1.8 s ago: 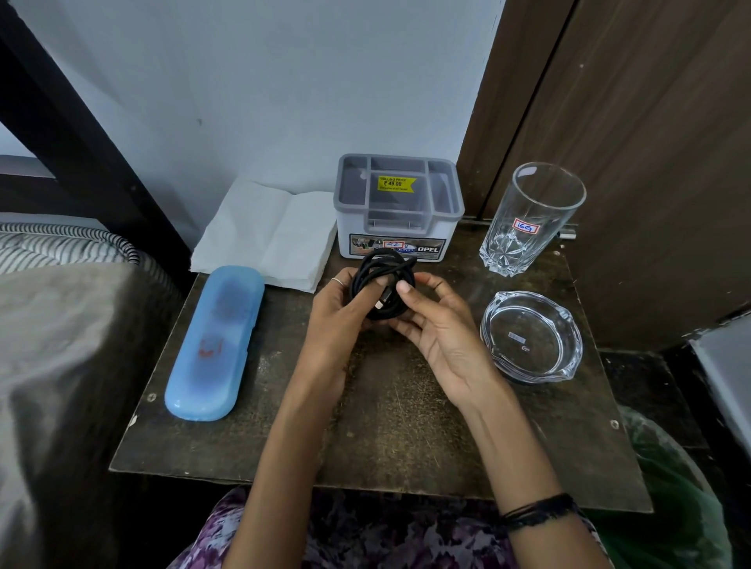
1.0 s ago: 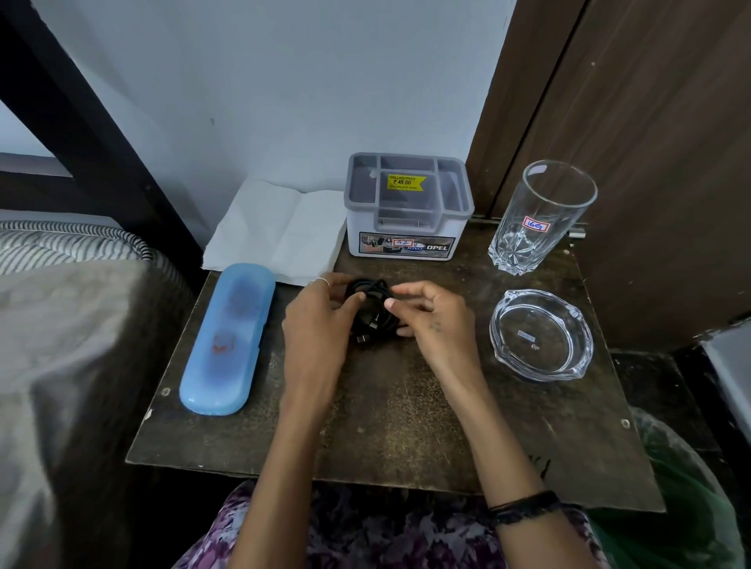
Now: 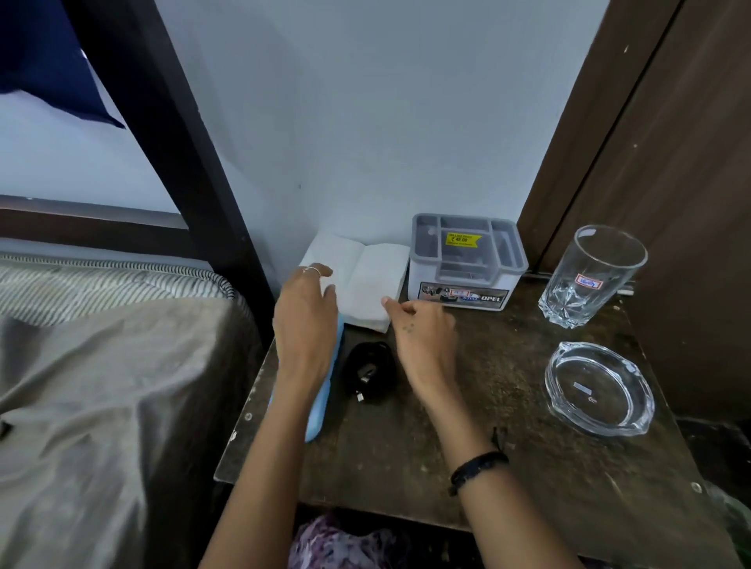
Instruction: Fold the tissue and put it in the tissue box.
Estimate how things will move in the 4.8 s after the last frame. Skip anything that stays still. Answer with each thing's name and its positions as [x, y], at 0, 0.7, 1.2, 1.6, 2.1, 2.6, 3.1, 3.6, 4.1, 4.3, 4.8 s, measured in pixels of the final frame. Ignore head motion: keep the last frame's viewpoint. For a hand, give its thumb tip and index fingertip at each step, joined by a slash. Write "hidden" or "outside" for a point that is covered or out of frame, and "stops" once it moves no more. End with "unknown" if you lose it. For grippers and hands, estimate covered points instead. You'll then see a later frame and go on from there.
white paper tissue: [358, 279] [352, 259] [444, 292] [482, 376] [469, 379] [490, 356] [485, 362] [485, 362] [492, 354] [497, 355] [487, 353]
left hand: [327, 284]/[324, 266] [315, 267]/[309, 248] [402, 303]/[388, 275] [435, 384]/[415, 358] [421, 383]/[403, 359] [460, 378]/[492, 385] [453, 377]/[435, 359] [440, 369]/[434, 359] [459, 360]/[449, 341] [462, 364]/[475, 349] [458, 371]/[470, 355]
right hand: [389, 292]/[398, 332] [360, 293]/[363, 288] [488, 336]/[476, 313] [506, 390]/[523, 357] [499, 365]/[531, 329] [465, 361]/[466, 355] [491, 369]/[480, 362] [488, 368]/[477, 360] [482, 346]/[480, 342] [477, 359]/[492, 334] [498, 357]/[491, 330]

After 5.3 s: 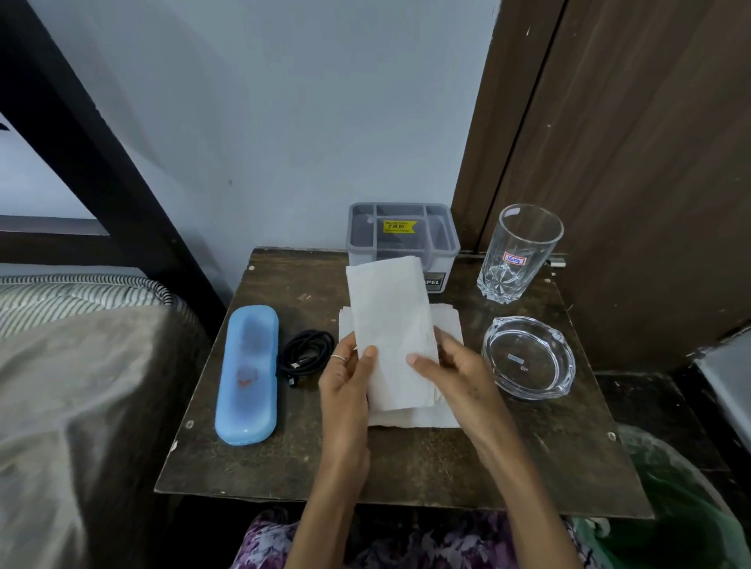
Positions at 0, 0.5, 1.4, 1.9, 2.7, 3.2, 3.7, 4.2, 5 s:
white paper tissue: [393, 333] [415, 262] [411, 192] [399, 193] [400, 210] stops
white paper tissue: [411, 415] [411, 415] [411, 415] [411, 415] [411, 415] [411, 415] [411, 415] [402, 357] [409, 346]
left hand: [377, 344]/[381, 323] [396, 310]/[395, 269] [377, 227]/[377, 224] [391, 221]/[384, 210] [390, 221]/[380, 221] [389, 216]/[381, 211] [392, 306]/[392, 283] [391, 375]/[362, 326] [390, 331]/[397, 326]
right hand: [408, 353]/[409, 322] [432, 303]/[427, 278] [417, 225]/[418, 215] [416, 228]/[418, 207] [420, 223]/[422, 219] [422, 213]/[425, 220] [432, 274]/[435, 257] [421, 355]/[461, 317] [408, 346]/[410, 333]

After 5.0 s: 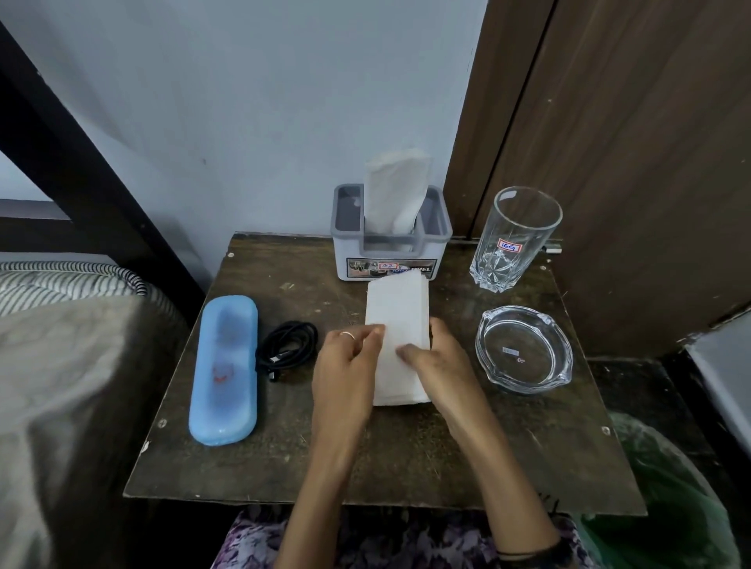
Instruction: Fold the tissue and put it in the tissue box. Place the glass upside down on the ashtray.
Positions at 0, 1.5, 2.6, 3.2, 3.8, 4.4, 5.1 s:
white paper tissue: [398, 337] [395, 190] [390, 199] [391, 197] [393, 205] stops
left hand: [377, 324]/[384, 318] [364, 233]/[365, 233] [365, 221]/[362, 222] [370, 216]/[365, 214] [361, 216]/[358, 216] [369, 213]/[361, 215] [498, 243]/[491, 213]
right hand: [396, 339]/[399, 324] [404, 217]/[407, 203] [407, 211]/[407, 232] [391, 234]/[390, 245] [405, 213]/[413, 200] [405, 209]/[427, 181] [540, 224]/[541, 207]

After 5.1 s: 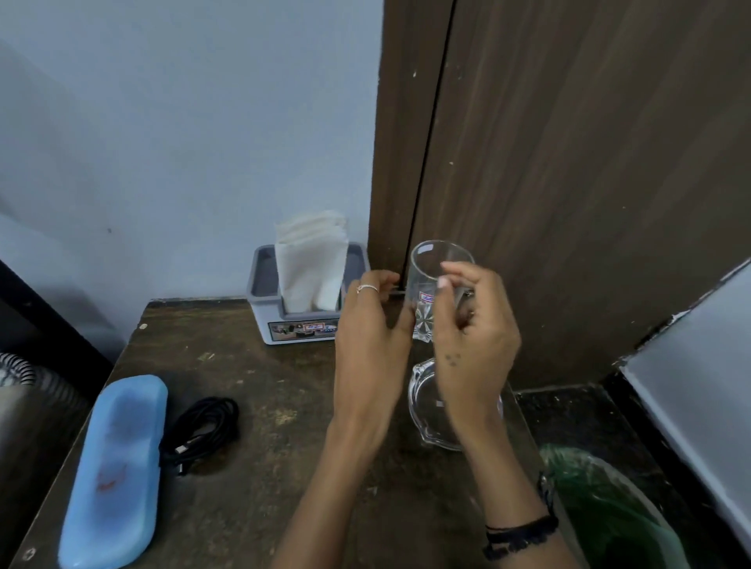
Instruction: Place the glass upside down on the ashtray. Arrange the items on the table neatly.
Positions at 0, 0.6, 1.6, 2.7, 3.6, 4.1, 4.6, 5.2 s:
clear drinking glass: [434, 287] [433, 290] [462, 361] [421, 277] stops
round glass ashtray: [437, 406] [437, 406] [437, 406] [458, 409] [422, 325] [416, 312] stops
left hand: [413, 298]/[403, 270] [439, 320]/[417, 269] [484, 405]/[440, 334] [456, 446]/[411, 376] [406, 349]/[390, 322] [397, 337]/[384, 311] [400, 350]/[392, 324] [224, 454]/[216, 416]
right hand: [447, 279]/[445, 263] [429, 310]/[447, 272] [465, 397]/[487, 336] [469, 454]/[491, 376] [429, 353]/[456, 307] [425, 334]/[450, 292] [430, 338]/[456, 310] [227, 453]/[206, 411]

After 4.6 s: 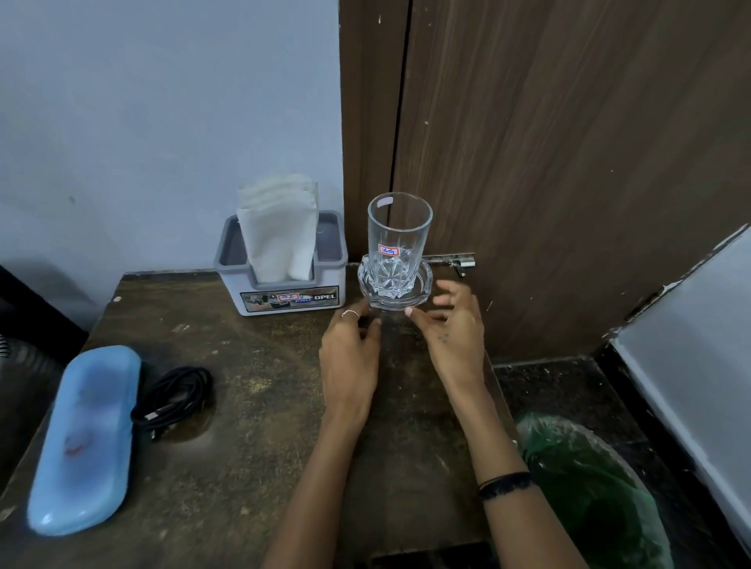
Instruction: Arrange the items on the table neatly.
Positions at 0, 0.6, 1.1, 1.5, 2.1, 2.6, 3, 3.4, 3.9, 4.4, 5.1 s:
coiled black data cable: [174, 399] [168, 392] [199, 325] [206, 286] stops
blue plastic case: [86, 438] [86, 438] [86, 438] [86, 438] [86, 438] [98, 377] [114, 325] [120, 301] [126, 298] stops
left hand: [377, 319]/[369, 294] [190, 419]/[183, 383] [193, 344]/[173, 317] [208, 314]/[195, 282] [107, 363]/[122, 336] [68, 381]/[59, 369] [113, 346]/[74, 326] [116, 346]/[84, 319] [132, 328]/[110, 303] [285, 313]/[236, 277] [286, 314]/[239, 281]
right hand: [408, 308]/[435, 279] [196, 419]/[174, 378] [206, 349]/[195, 313] [211, 318]/[205, 279] [100, 419]/[124, 344] [51, 459]/[94, 356] [84, 380]/[134, 328] [111, 352]/[150, 329] [200, 317]/[204, 310] [334, 308]/[348, 286] [338, 306]/[343, 279]

